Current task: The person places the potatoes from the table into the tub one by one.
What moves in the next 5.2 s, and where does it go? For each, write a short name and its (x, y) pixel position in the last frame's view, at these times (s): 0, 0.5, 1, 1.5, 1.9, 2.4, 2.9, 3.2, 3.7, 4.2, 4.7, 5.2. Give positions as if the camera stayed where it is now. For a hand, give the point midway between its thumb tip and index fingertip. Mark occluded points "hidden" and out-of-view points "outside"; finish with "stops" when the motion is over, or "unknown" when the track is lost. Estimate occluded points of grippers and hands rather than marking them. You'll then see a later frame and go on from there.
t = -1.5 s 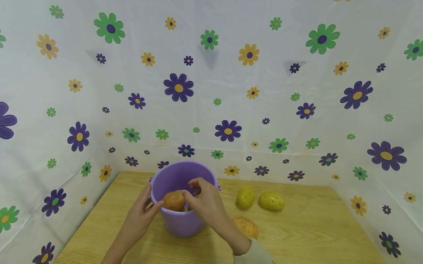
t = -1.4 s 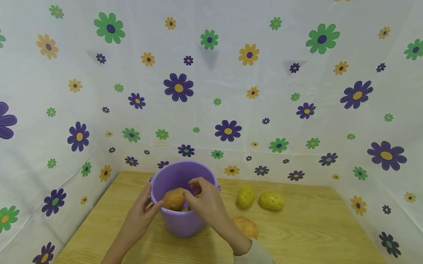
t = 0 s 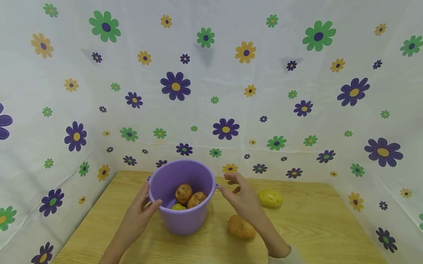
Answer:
right hand: (222, 180) (243, 182) (256, 183) (258, 187) (256, 192) (251, 205) (249, 216) (247, 221) (246, 222) (245, 223) (246, 221) (248, 216)

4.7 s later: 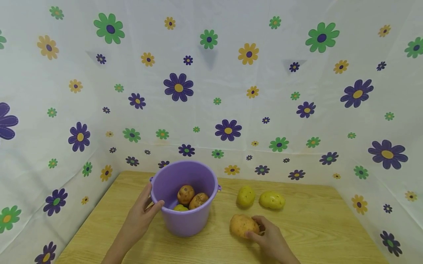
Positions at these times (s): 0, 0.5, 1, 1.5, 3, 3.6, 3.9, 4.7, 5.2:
large orange-brown potato: (245, 227) (247, 221) (252, 212) (257, 197) (244, 177) (215, 175) (196, 178) (178, 182) (174, 200)
right hand: (248, 223) (251, 218) (254, 208) (261, 193) (248, 175) (220, 173) (202, 175) (184, 177) (185, 179)

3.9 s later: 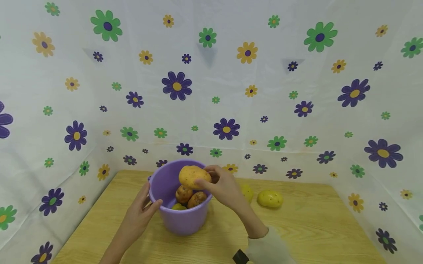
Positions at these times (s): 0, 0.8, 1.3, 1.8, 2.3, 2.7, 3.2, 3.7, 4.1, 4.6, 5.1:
large orange-brown potato: (195, 177) (177, 181) (172, 199) stops
right hand: (201, 174) (183, 176) (184, 179) (188, 175) (200, 173) (210, 171) (225, 171) (244, 172) (262, 173) (282, 176) (285, 179)

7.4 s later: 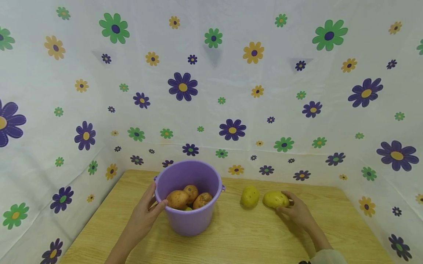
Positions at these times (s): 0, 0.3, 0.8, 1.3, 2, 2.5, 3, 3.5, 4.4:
long yellow potato: (276, 199) (276, 199) (279, 199) (283, 191) (288, 172) (288, 162) (284, 163) (266, 163) (221, 168)
right hand: (278, 198) (277, 198) (280, 196) (283, 189) (289, 170) (291, 161) (286, 162) (268, 163) (224, 167)

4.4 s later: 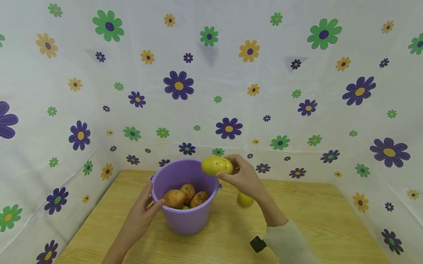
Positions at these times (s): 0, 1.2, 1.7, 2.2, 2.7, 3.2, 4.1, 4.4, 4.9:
long yellow potato: (217, 166) (193, 203) stops
right hand: (221, 166) (205, 174) (209, 172) (223, 170) (238, 170) (251, 171) (263, 177) (261, 182) (257, 192)

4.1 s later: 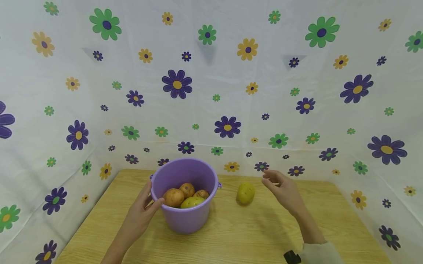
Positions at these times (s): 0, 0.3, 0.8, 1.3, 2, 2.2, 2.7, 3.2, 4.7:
small yellow potato: (246, 194) (246, 194) (246, 194) (246, 194) (245, 193) (244, 193) (244, 191) (243, 191) (250, 179)
right hand: (262, 175) (260, 181) (256, 191) (253, 195) (252, 193) (251, 192) (247, 189) (246, 189) (253, 176)

